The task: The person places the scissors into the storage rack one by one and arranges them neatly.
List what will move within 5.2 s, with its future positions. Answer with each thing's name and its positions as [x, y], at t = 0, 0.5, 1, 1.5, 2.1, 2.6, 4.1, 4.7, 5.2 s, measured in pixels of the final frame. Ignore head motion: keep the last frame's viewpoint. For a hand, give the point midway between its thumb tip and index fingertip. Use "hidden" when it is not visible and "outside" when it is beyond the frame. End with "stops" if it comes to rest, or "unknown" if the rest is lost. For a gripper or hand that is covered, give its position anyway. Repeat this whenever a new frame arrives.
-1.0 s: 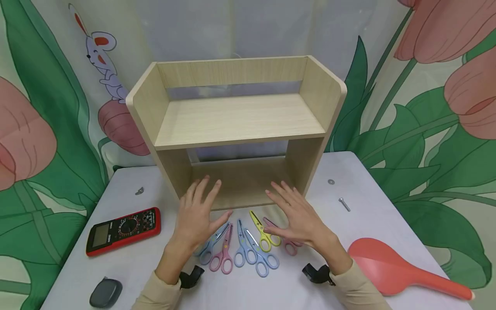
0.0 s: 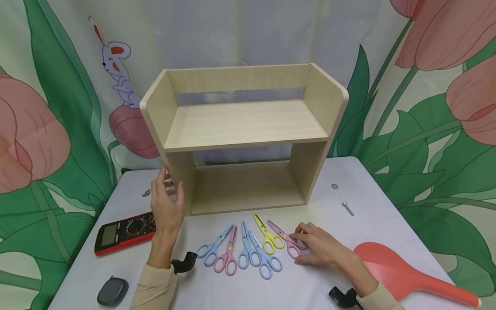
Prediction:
pink scissors: [288, 239] [282, 227] [236, 178] [195, 129] [181, 130] stops
yellow scissors: [267, 235] [267, 235] [267, 235] [267, 235] [267, 235] [267, 235] [267, 232] [237, 187] [216, 133]
right hand: [295, 250] [287, 238] [241, 194] [196, 141] [180, 139] [214, 144] [272, 242] [241, 201] [215, 145]

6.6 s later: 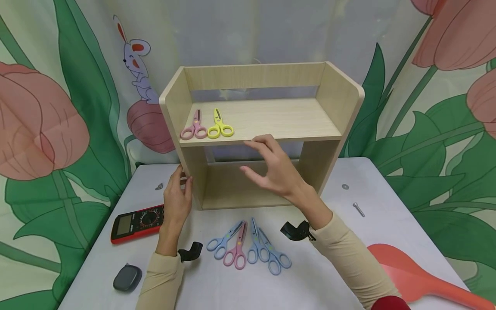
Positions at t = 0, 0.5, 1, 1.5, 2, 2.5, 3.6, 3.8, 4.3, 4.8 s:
light blue scissors: [273, 254] [273, 254] [273, 252] [275, 234] [265, 186] [254, 130] [246, 123] stops
right hand: [245, 156] [269, 216] [273, 254] [278, 245] [268, 200] [255, 141] [244, 128] [248, 130] [259, 158] [261, 209]

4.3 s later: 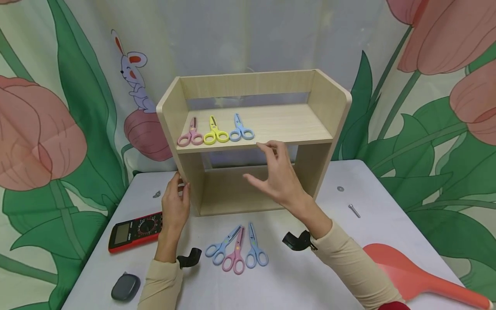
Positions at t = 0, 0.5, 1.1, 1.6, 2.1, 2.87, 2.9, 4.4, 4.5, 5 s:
light blue scissors: [255, 248] [255, 248] [254, 248] [257, 241] [258, 240] [258, 178] [258, 172] [264, 128] stops
right hand: [254, 162] [257, 211] [256, 246] [264, 245] [262, 248] [261, 192] [262, 186] [266, 133] [267, 134] [262, 177]

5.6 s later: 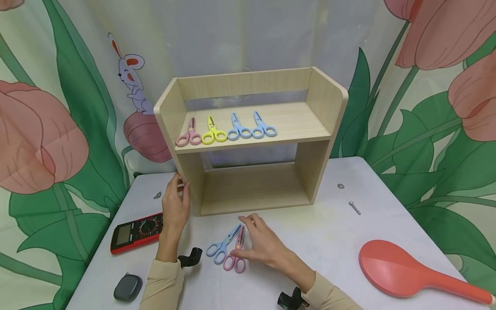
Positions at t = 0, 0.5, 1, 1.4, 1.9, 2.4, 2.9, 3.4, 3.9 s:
pink scissors: [237, 251] [241, 247] [247, 238] [248, 235] [246, 218] [261, 164] [282, 121] [286, 122] [286, 125]
right hand: [237, 236] [244, 243] [250, 241] [252, 247] [249, 231] [264, 178] [284, 132] stops

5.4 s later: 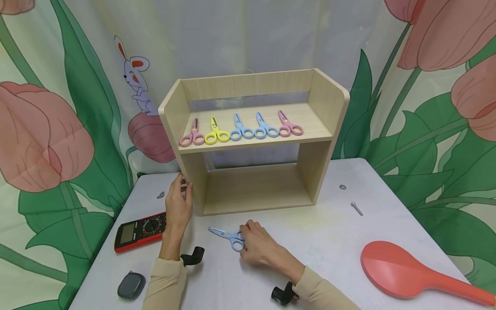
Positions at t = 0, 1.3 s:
light blue scissors: [230, 237] [282, 164]
right hand: [245, 241] [288, 176]

